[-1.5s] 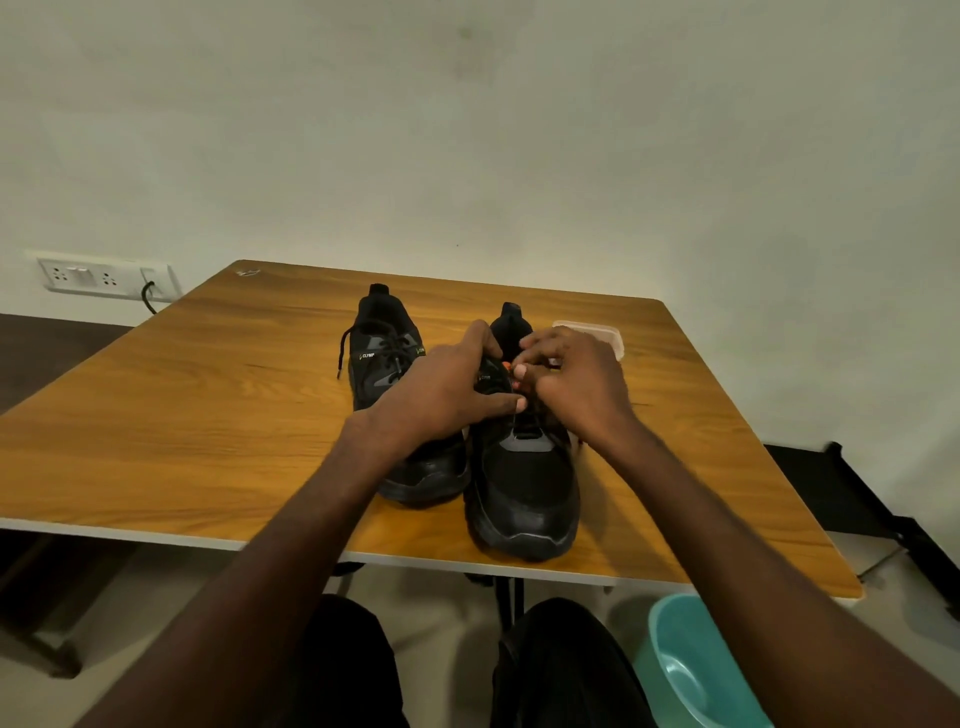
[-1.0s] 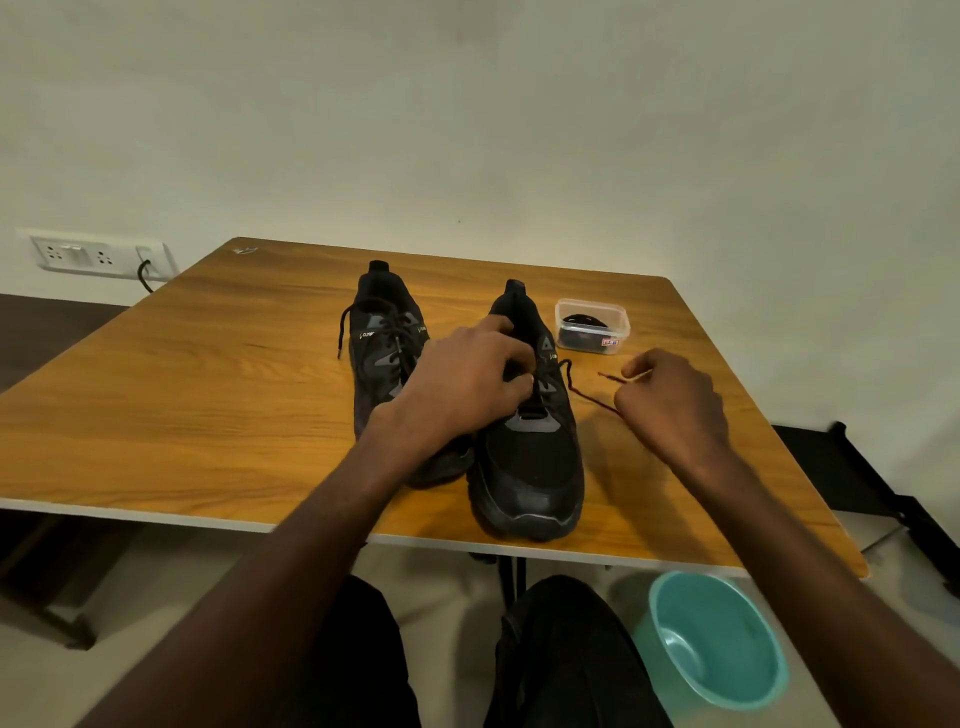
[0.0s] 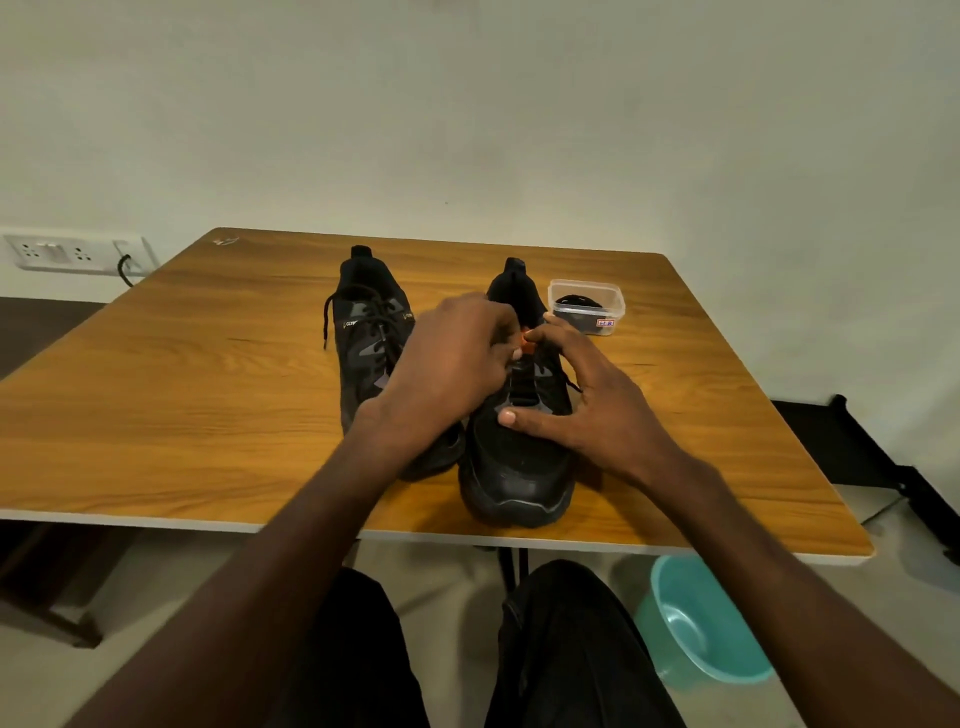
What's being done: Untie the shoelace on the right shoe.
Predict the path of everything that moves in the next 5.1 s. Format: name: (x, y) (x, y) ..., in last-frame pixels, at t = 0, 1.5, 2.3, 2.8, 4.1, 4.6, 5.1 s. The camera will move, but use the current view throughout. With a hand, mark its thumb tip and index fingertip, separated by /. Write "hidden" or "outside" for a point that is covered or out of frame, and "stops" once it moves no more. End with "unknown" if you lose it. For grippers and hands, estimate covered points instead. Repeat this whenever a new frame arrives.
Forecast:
black shoelace: (521, 372) (521, 367) (510, 356) (503, 365) (510, 360) (556, 347) (531, 342)
left hand: (515, 343)/(517, 344) (489, 336)/(498, 336) (471, 308)/(475, 300) (465, 289)/(475, 301) (514, 384)/(504, 315) (529, 409)/(499, 308) (531, 409)/(498, 309)
right hand: (504, 418)/(528, 327) (504, 422)/(527, 325) (507, 419)/(529, 325) (509, 415)/(532, 325) (510, 383)/(506, 334) (628, 327)/(629, 311) (578, 330)/(567, 312)

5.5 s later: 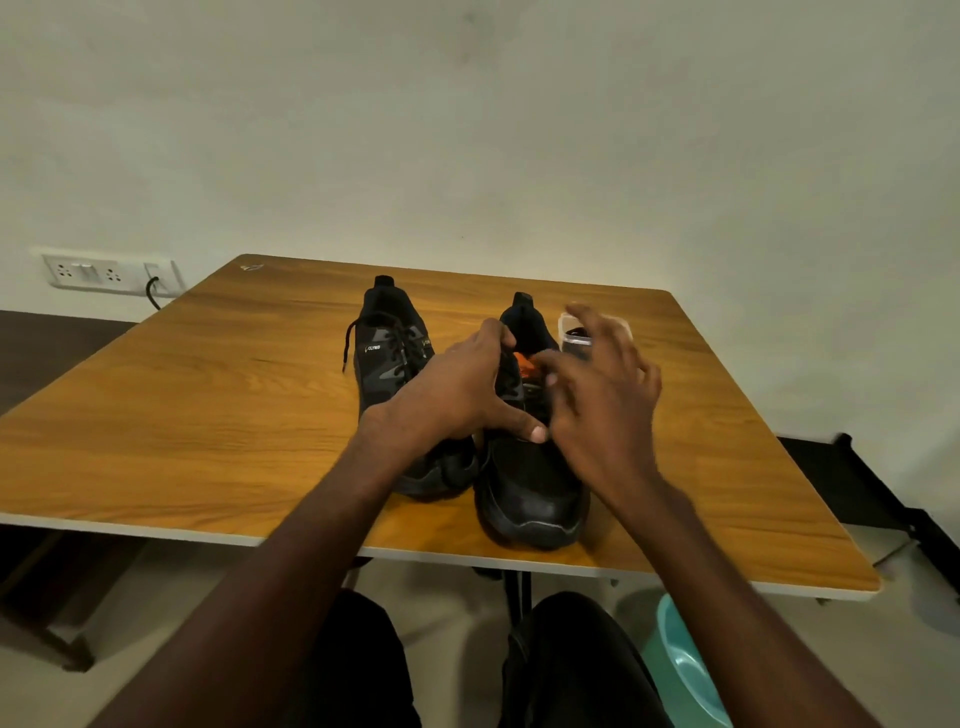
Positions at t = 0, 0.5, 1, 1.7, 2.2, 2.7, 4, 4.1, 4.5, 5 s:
black shoelace: (533, 390) (561, 373) (537, 386) (540, 400) (534, 399) (536, 399) (520, 379) (522, 384) (532, 393) (534, 401)
left hand: (544, 432)/(514, 338) (546, 433)/(515, 339) (544, 436)/(513, 342) (535, 396)/(540, 396) (524, 366)/(517, 368) (535, 375)/(538, 369) (493, 279)/(504, 287) (525, 319)/(521, 318) (528, 351)/(523, 356) (536, 387)/(512, 385)
right hand: (545, 393)/(536, 352) (639, 371)/(662, 336) (569, 359)/(560, 347) (525, 444)/(537, 363) (533, 463)/(540, 370) stops

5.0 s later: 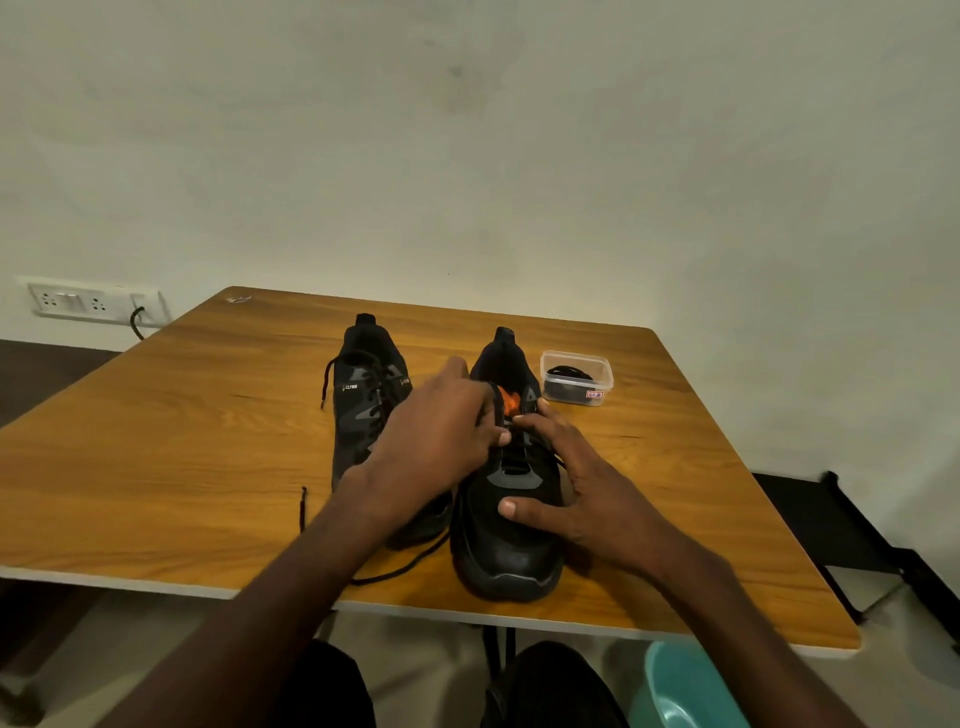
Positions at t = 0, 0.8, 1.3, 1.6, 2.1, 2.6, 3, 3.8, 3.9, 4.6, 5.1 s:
black shoelace: (509, 444) (512, 441) (501, 437) (476, 466) (506, 448) (506, 445) (546, 427) (531, 418) (523, 424) (558, 398) (516, 427)
left hand: (511, 430)/(488, 428) (514, 439)/(507, 430) (477, 417)/(484, 411) (451, 486)/(460, 471) (496, 493)/(510, 389) (496, 487)/(504, 394) (491, 491)/(496, 376) stops
right hand: (502, 513)/(512, 414) (503, 508)/(515, 412) (506, 510)/(514, 414) (502, 505)/(511, 414) (506, 432)/(498, 421) (522, 438)/(518, 409) (616, 415)/(610, 402) (564, 429)/(580, 379) (534, 431)/(539, 383) (580, 406)/(612, 365) (541, 422)/(531, 406)

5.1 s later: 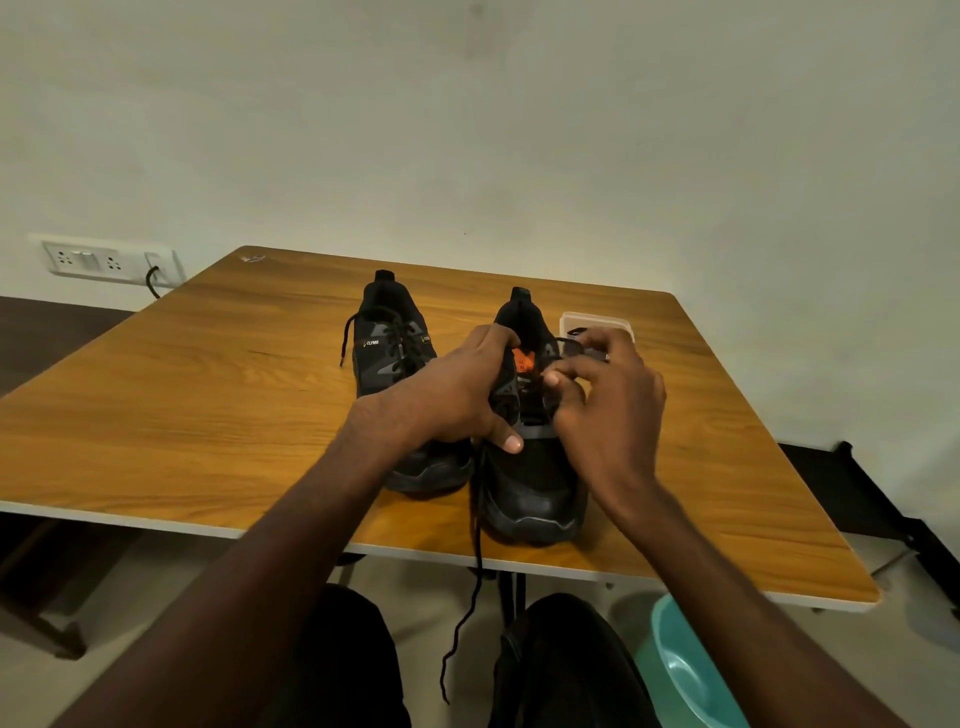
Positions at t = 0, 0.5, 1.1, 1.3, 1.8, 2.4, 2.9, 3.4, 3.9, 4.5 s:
black shoelace: (540, 384) (538, 405) (545, 409) (545, 406) (542, 396) (543, 390) (540, 383) (527, 374) (525, 369) (537, 400)
left hand: (515, 445)/(515, 337) (526, 429)/(543, 390) (538, 395)/(530, 394) (554, 397)/(545, 383) (543, 379)/(545, 381) (553, 378)/(545, 375) (539, 365)/(531, 358) (532, 322)/(534, 328) (498, 314)/(513, 318) (533, 391)/(529, 395)
right hand: (565, 379)/(556, 364) (574, 413)/(586, 353) (527, 455)/(546, 380) (526, 455)/(548, 375) (528, 457)/(548, 376) (526, 450)/(547, 375) stops

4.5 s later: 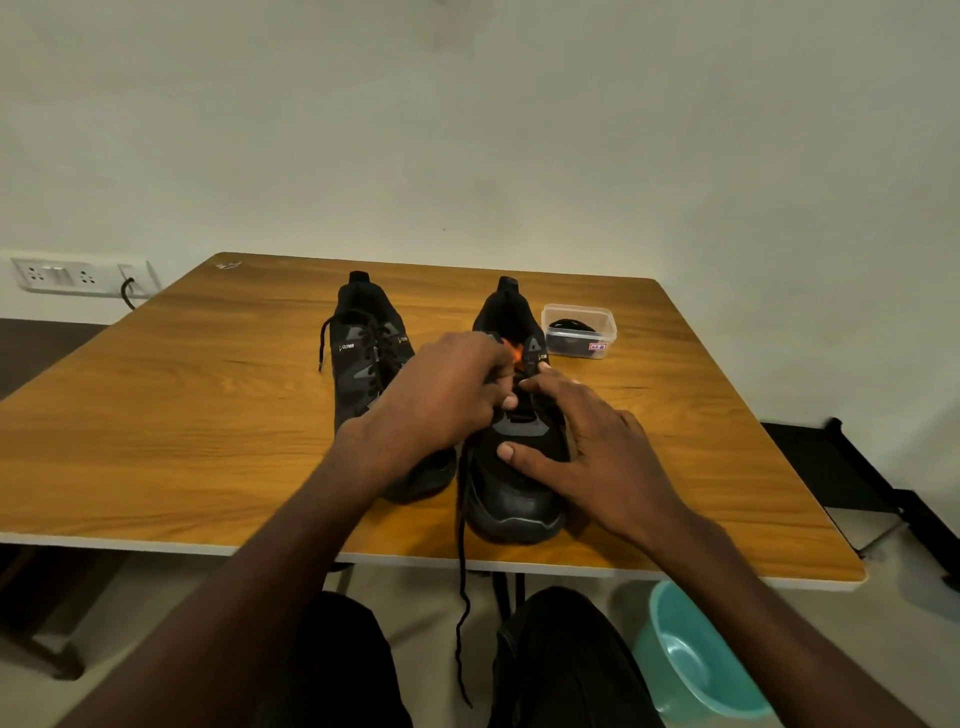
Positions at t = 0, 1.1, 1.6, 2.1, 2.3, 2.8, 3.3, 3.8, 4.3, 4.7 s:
black shoelace: (514, 396) (515, 390) (512, 392) (511, 395) (486, 408) (516, 397) (546, 391) (512, 394) (513, 401) (579, 342)
left hand: (511, 387)/(506, 392) (506, 379)/(517, 382) (480, 391)/(532, 372) (490, 372)/(510, 378) (480, 377)/(489, 385) (503, 430)/(529, 342) (497, 452)/(506, 358) (514, 450)/(509, 357) stops
right hand: (506, 445)/(525, 375) (507, 449)/(526, 375) (504, 449)/(523, 373) (506, 448)/(524, 375) (506, 447)/(524, 376) (519, 397)/(515, 385) (572, 392)/(556, 382) (516, 389)/(506, 378) (513, 402)/(503, 383) (604, 352)/(615, 318)

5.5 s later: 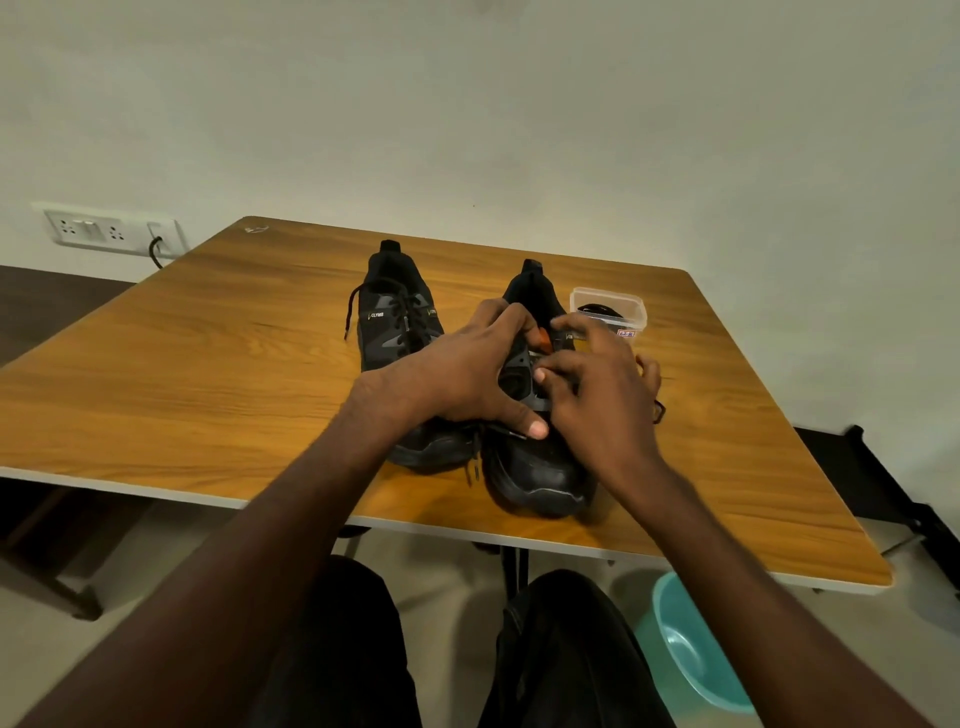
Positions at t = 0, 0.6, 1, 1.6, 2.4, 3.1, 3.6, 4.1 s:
black shoelace: (537, 378) (537, 381) (555, 378) (604, 426) (636, 400) (597, 393) (623, 411) (671, 380)
right hand: (540, 372)/(532, 363) (538, 377)/(535, 367) (565, 372)/(556, 370) (581, 389)/(577, 370) (645, 331)/(637, 324) (587, 395)/(580, 396) (606, 368)/(612, 354) (697, 329)/(692, 322)

